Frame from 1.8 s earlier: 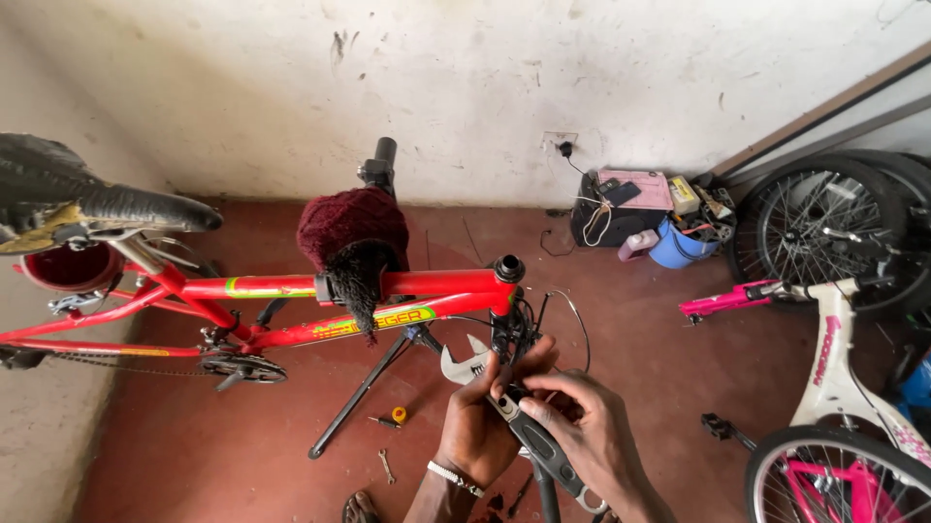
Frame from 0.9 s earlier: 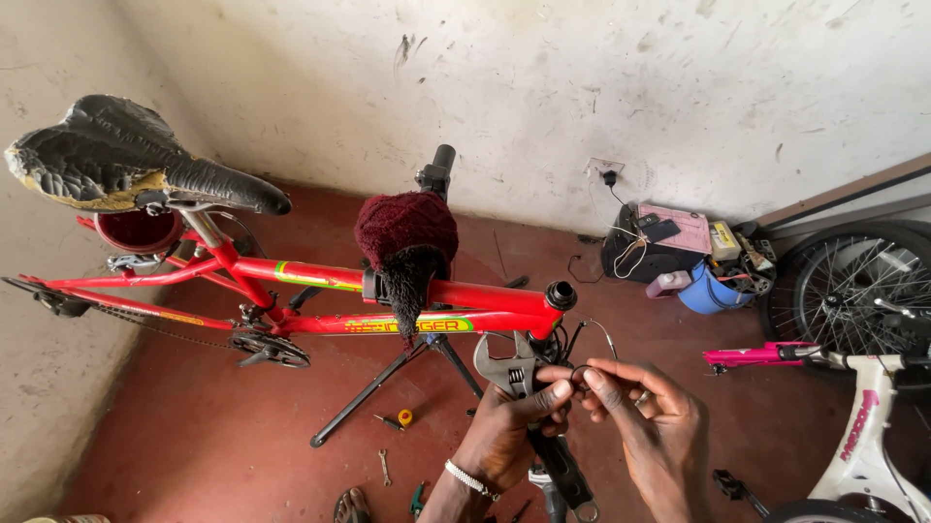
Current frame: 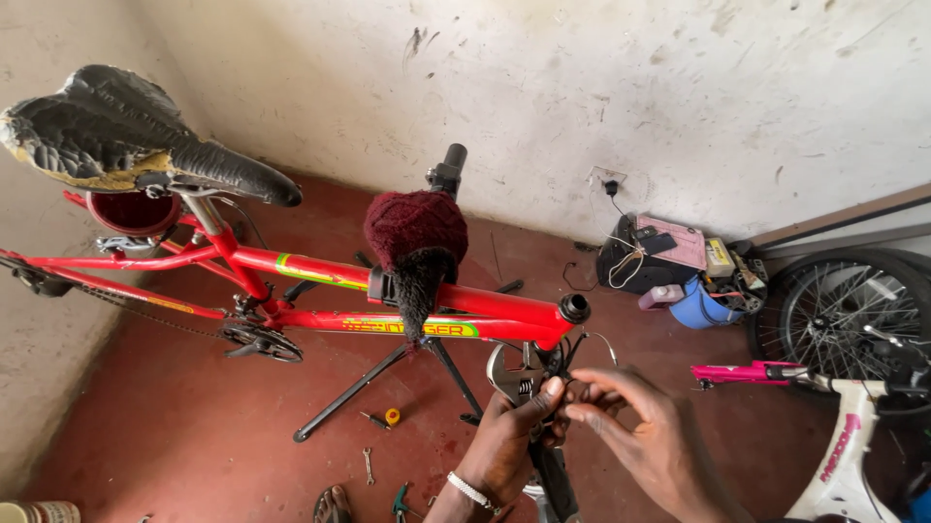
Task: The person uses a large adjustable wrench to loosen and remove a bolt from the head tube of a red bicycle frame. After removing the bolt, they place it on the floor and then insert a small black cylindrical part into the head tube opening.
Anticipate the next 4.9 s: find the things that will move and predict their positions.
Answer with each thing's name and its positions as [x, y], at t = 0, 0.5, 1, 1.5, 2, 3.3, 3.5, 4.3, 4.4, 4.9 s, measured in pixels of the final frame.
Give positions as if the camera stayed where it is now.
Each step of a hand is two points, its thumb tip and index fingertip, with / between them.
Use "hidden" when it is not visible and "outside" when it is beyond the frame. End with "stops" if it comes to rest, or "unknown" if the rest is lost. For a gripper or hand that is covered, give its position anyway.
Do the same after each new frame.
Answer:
large adjustable wrench: [538, 443] [526, 354] [533, 357] [531, 362] [531, 363] [586, 468] outside outside outside outside
thin black washer ring: [567, 386] [583, 317] [581, 321] [587, 320] [586, 318] hidden hidden hidden hidden hidden
left hand: [562, 383]/[566, 399] [560, 305]/[558, 301] [563, 300]/[565, 293] [562, 301]/[564, 298] [560, 299]/[562, 294] [578, 444]/[576, 401] [596, 494]/[586, 450] outside outside outside
right hand: [571, 414]/[573, 375] [572, 314]/[589, 292] [575, 310]/[586, 293] [579, 314]/[586, 290] [571, 322]/[585, 297] [704, 463]/[695, 454] [702, 485]/[687, 477] outside outside outside

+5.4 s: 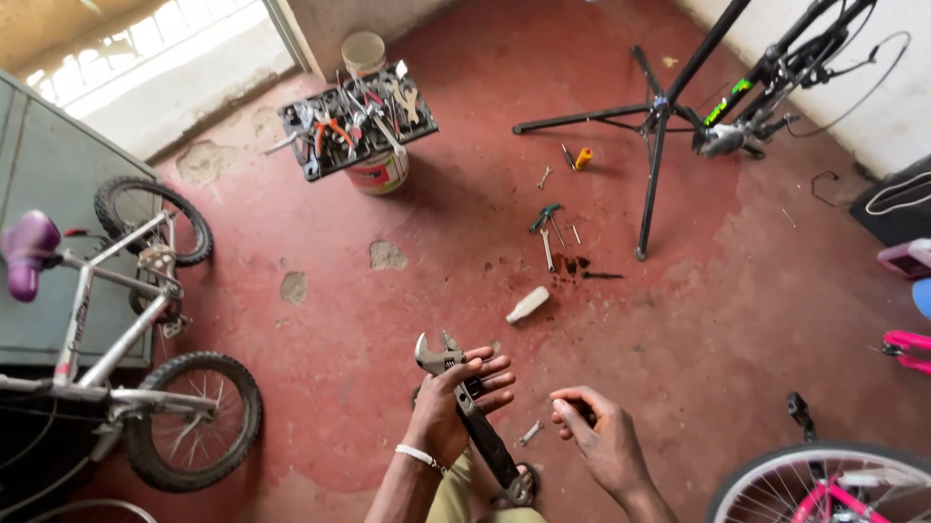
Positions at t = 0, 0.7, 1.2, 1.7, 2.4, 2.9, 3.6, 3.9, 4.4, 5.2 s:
large adjustable wrench: [473, 415] [356, 421] [363, 402] [415, 386] [417, 375] [424, 358] [485, 389] [495, 392] [630, 128] outside
thin black washer ring: hidden [457, 356] [457, 356] [457, 356] [453, 361] [451, 341] [533, 348] [559, 332] [718, 85] outside
black headset locknut: [473, 388] [371, 401] hidden hidden hidden hidden hidden hidden hidden hidden
left hand: [478, 362]/[490, 352] [387, 387]/[383, 383] [386, 375]/[394, 377] [429, 367]/[431, 364] [430, 357]/[433, 356] [449, 347]/[444, 349] [534, 339]/[529, 354] [556, 317]/[545, 339] [719, 66]/[717, 90] outside
right hand: [558, 403]/[550, 401] [444, 446]/[437, 445] [404, 398]/[403, 398] [444, 373]/[446, 370] [446, 359]/[452, 359] [456, 337]/[461, 338] [544, 349]/[551, 343] [573, 329]/[578, 324] [733, 94]/[724, 98] outside

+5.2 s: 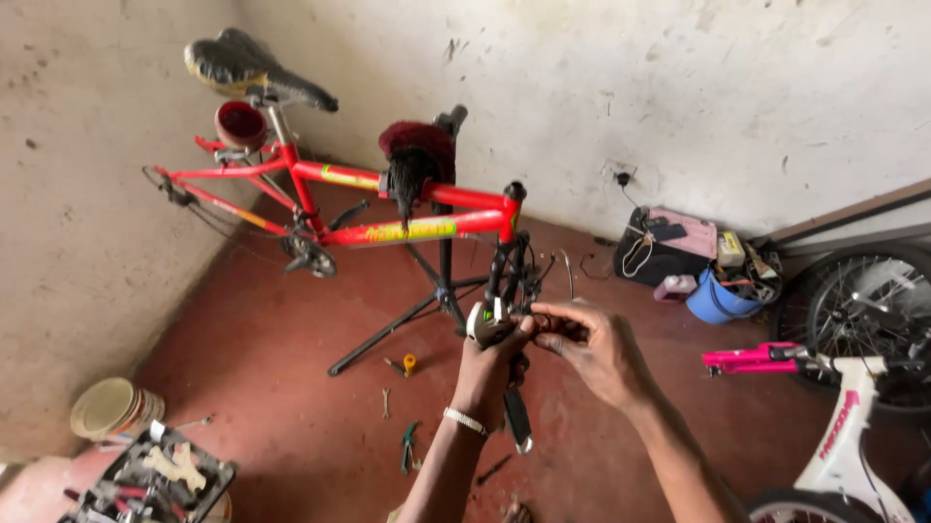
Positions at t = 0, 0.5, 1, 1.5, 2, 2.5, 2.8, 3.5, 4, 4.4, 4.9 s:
large adjustable wrench: [506, 378] [469, 254] [471, 231] [479, 233] [476, 238] [486, 225] [485, 224] [484, 218] [482, 217] [458, 257] [473, 266]
thin black washer ring: [529, 320] [501, 207] [506, 173] [514, 174] [514, 181] [514, 183] [514, 183] [514, 183] [514, 183] hidden hidden
black headset locknut: hidden hidden hidden hidden hidden [485, 204] [494, 207] [495, 207] [495, 210] [520, 173] [516, 177]
left hand: [532, 319]/[527, 329] [502, 210]/[501, 220] [494, 192]/[500, 192] [495, 193]/[499, 191] [497, 197]/[499, 194] [476, 177]/[497, 179] [480, 183]/[507, 184] [482, 185]/[500, 187] [482, 180]/[498, 189] [475, 216]/[482, 233] [507, 239]/[498, 244]
right hand: [536, 338]/[532, 305] [503, 217]/[505, 197] [510, 184]/[516, 168] [514, 180]/[519, 165] [512, 192]/[523, 171] [506, 205]/[509, 196] [496, 205]/[500, 200] [491, 224]/[500, 218] [488, 224]/[496, 216] [518, 186]/[518, 164] [512, 187]/[509, 168]

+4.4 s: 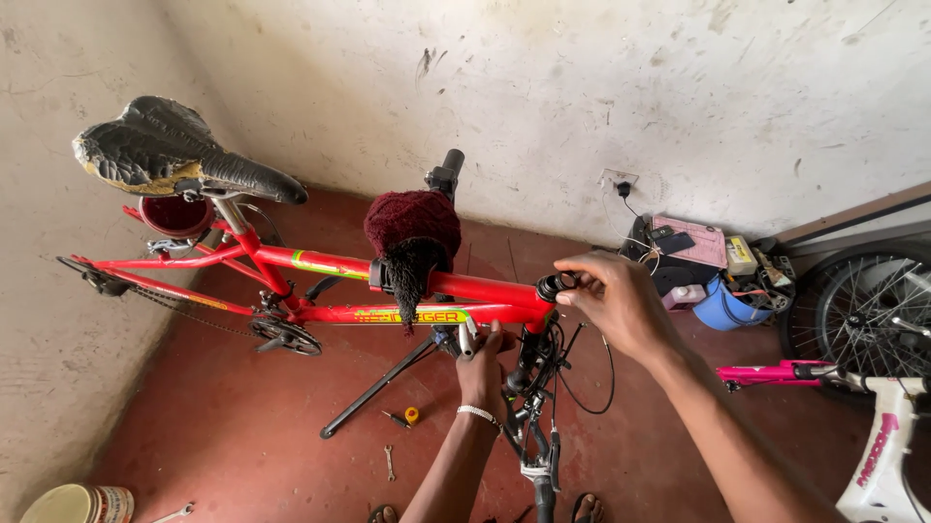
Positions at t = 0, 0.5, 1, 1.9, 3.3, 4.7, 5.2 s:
large adjustable wrench: [483, 378] [496, 369] [511, 372] stops
left hand: [499, 321]/[509, 339] [536, 334]/[523, 336] [542, 351]/[530, 359] stops
right hand: [564, 301]/[560, 270] [552, 295]/[543, 268] [550, 292]/[543, 269] [541, 294]/[557, 279] [543, 292]/[559, 275] [532, 290]/[555, 257] [547, 294]/[558, 254]

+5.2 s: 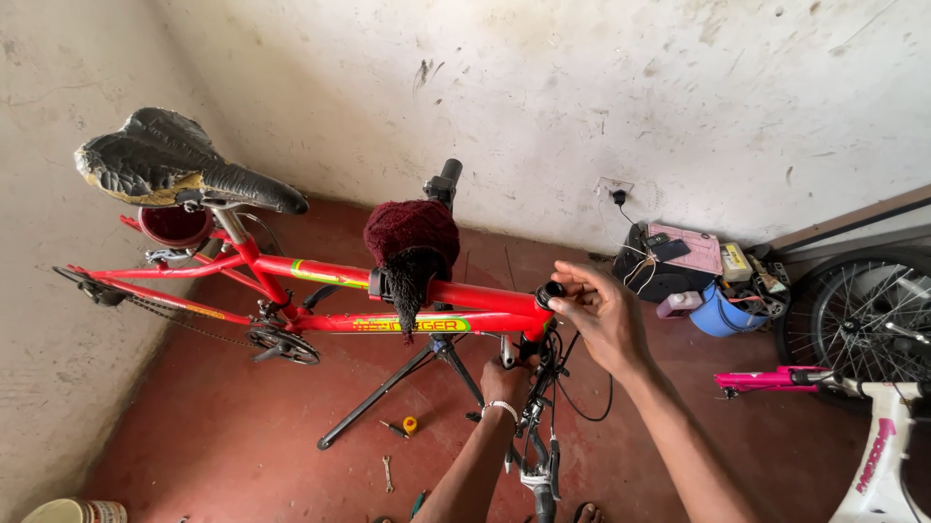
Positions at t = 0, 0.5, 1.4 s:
right hand: [549, 303]/[559, 264] [531, 301]/[556, 277] [544, 293]/[562, 283]

